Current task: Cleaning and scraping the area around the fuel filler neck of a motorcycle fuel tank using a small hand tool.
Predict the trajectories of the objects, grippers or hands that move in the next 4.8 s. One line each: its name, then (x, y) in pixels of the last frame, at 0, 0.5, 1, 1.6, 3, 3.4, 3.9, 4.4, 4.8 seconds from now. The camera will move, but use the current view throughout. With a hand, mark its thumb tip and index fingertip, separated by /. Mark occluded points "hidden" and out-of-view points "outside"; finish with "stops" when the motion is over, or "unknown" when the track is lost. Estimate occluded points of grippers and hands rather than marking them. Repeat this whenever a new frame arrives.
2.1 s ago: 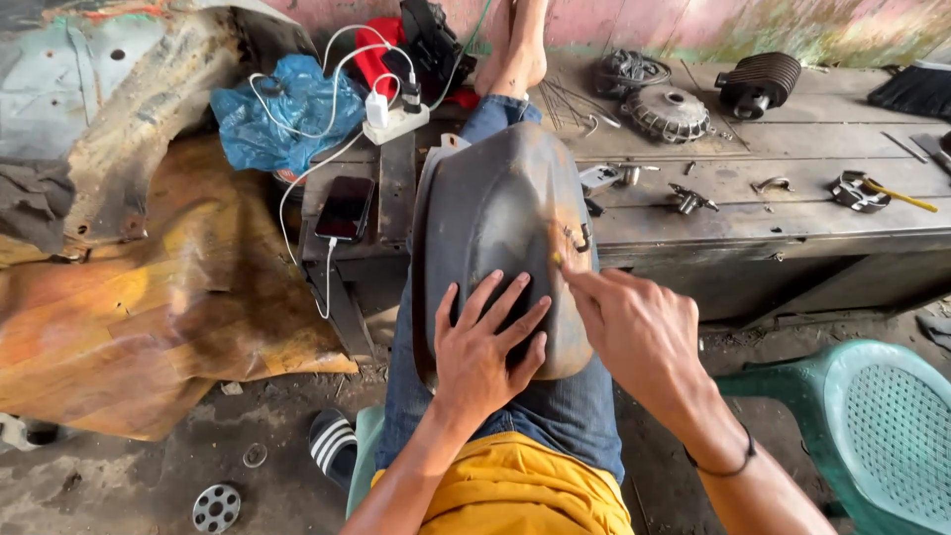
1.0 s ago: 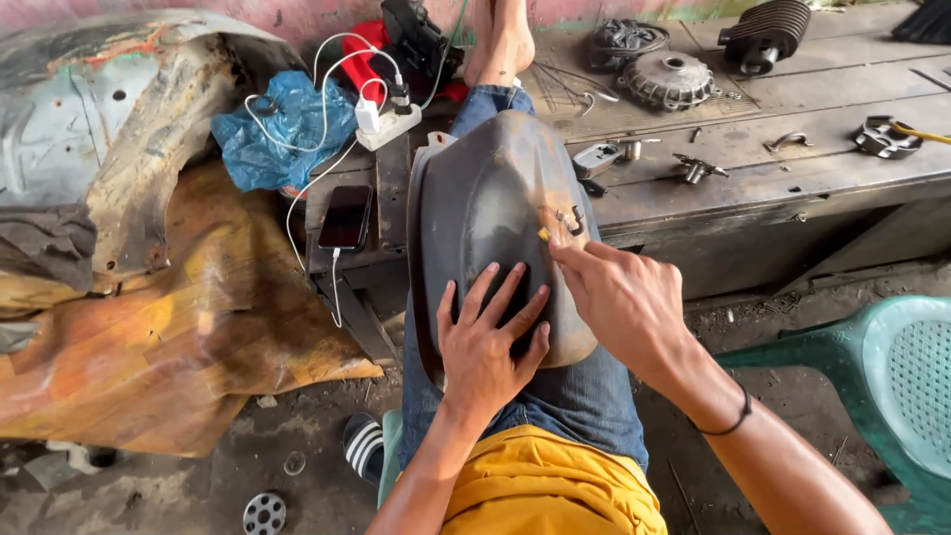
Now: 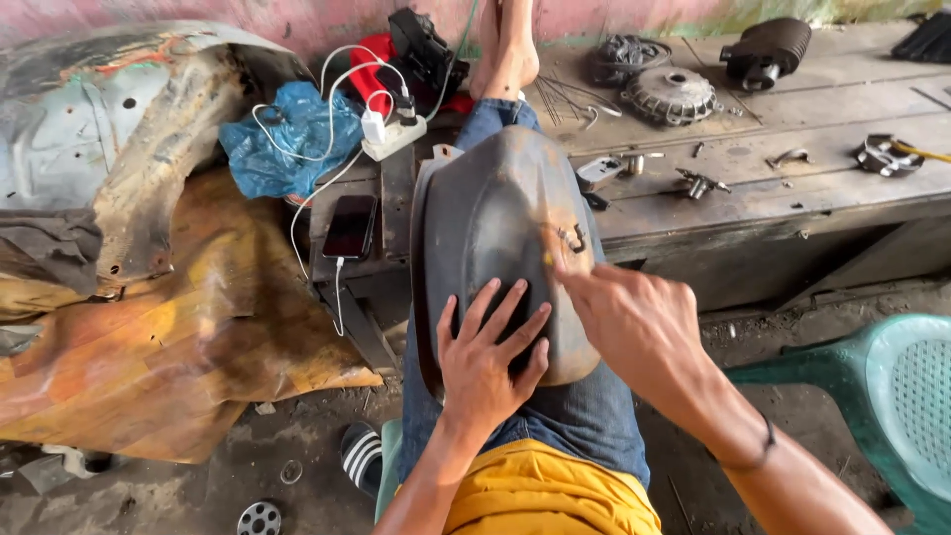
small yellow-handled brush: (562, 273) (558, 283) (686, 252) (690, 269) (675, 304) (656, 311) (635, 310) (624, 305) (650, 288)
rusty gray motorcycle fuel tank: (505, 257) (497, 256) (501, 254) (524, 240) (555, 251) (547, 253) (541, 250) stops
left hand: (543, 337)/(554, 308) (542, 332)/(554, 303) (536, 343)/(542, 310) (573, 325)/(549, 251) (563, 292)/(584, 248) (539, 266)/(537, 211) (531, 312)/(505, 248) (581, 366)/(564, 306) (572, 361)/(561, 309)
right hand: (570, 286)/(581, 301) (566, 296)/(575, 313) (687, 278)/(690, 250) (692, 292)/(698, 263) (669, 302)/(663, 287) (646, 305)/(639, 304) (607, 297)/(610, 301) (602, 301)/(608, 295) (626, 260)/(621, 282)

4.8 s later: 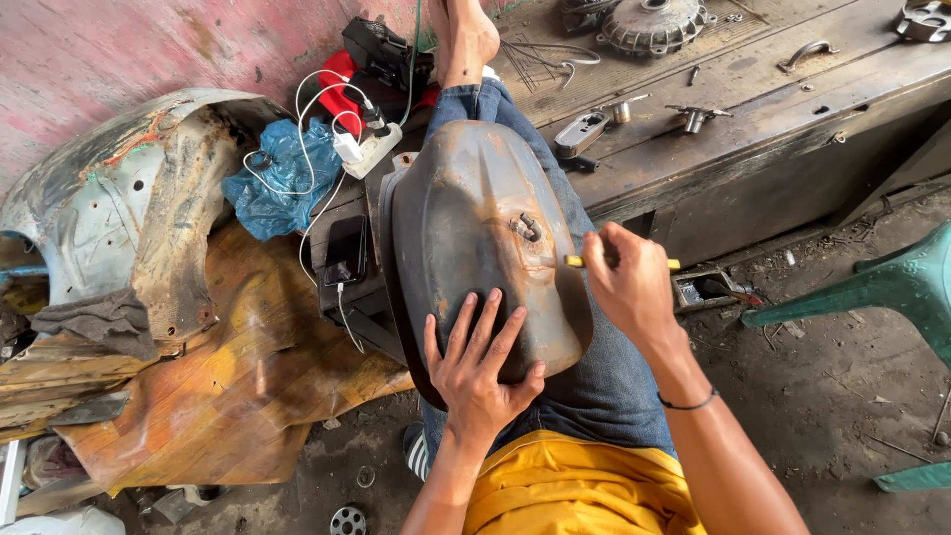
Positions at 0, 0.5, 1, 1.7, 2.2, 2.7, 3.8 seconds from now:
small yellow-handled brush: (621, 263) (609, 265) (601, 267) (596, 271) (586, 274) (605, 266) (607, 267)
right hand: (590, 239)/(591, 263) (575, 244)/(589, 237) (570, 247)/(579, 237) (559, 258)/(571, 239) (552, 260)/(563, 244) (575, 252)/(586, 239) (574, 250)/(584, 240)

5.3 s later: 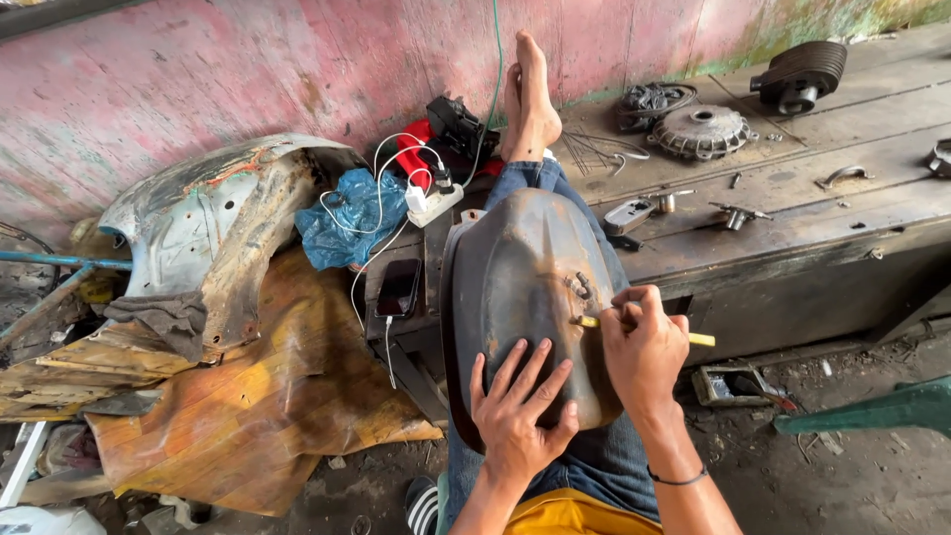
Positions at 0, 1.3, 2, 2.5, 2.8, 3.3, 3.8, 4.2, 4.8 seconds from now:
right hand: (616, 309)/(622, 303) (622, 314)/(627, 308) (612, 314)/(619, 307) (625, 309)/(630, 300) (625, 313)/(631, 306) (628, 314)/(633, 307) (615, 319)/(622, 314) (613, 319)/(621, 313) (603, 326)/(612, 316)

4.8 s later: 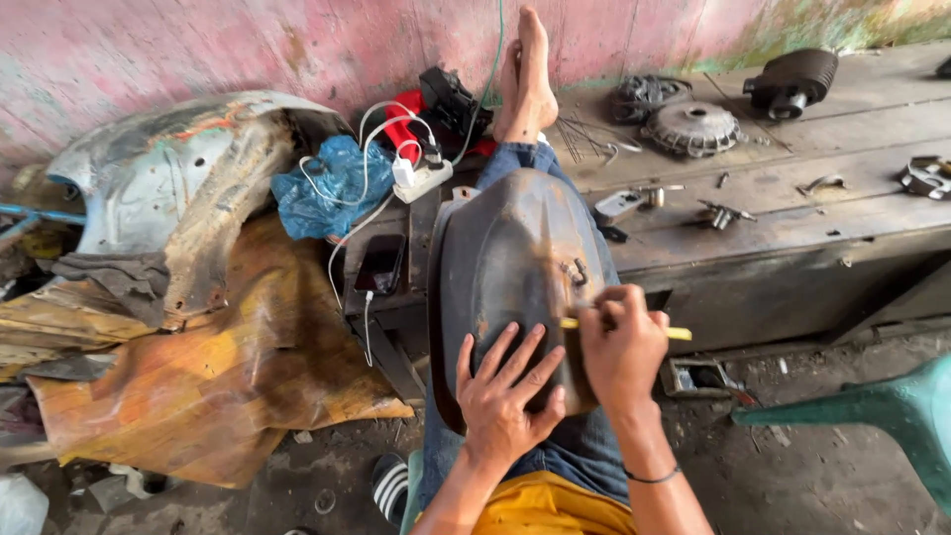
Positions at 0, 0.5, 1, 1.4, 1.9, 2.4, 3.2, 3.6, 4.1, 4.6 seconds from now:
small yellow-handled brush: (626, 328) (637, 325) (640, 324) (631, 324) (654, 325) (631, 326) (631, 326) (633, 321) (649, 325) (649, 323)
right hand: (593, 310)/(603, 302) (613, 307)/(618, 300) (618, 316)/(622, 308) (603, 316)/(609, 308) (627, 305)/(634, 299) (597, 308)/(605, 298) (596, 308)/(603, 302) (606, 304)/(611, 294) (621, 304)/(627, 296) (622, 303)/(629, 296)

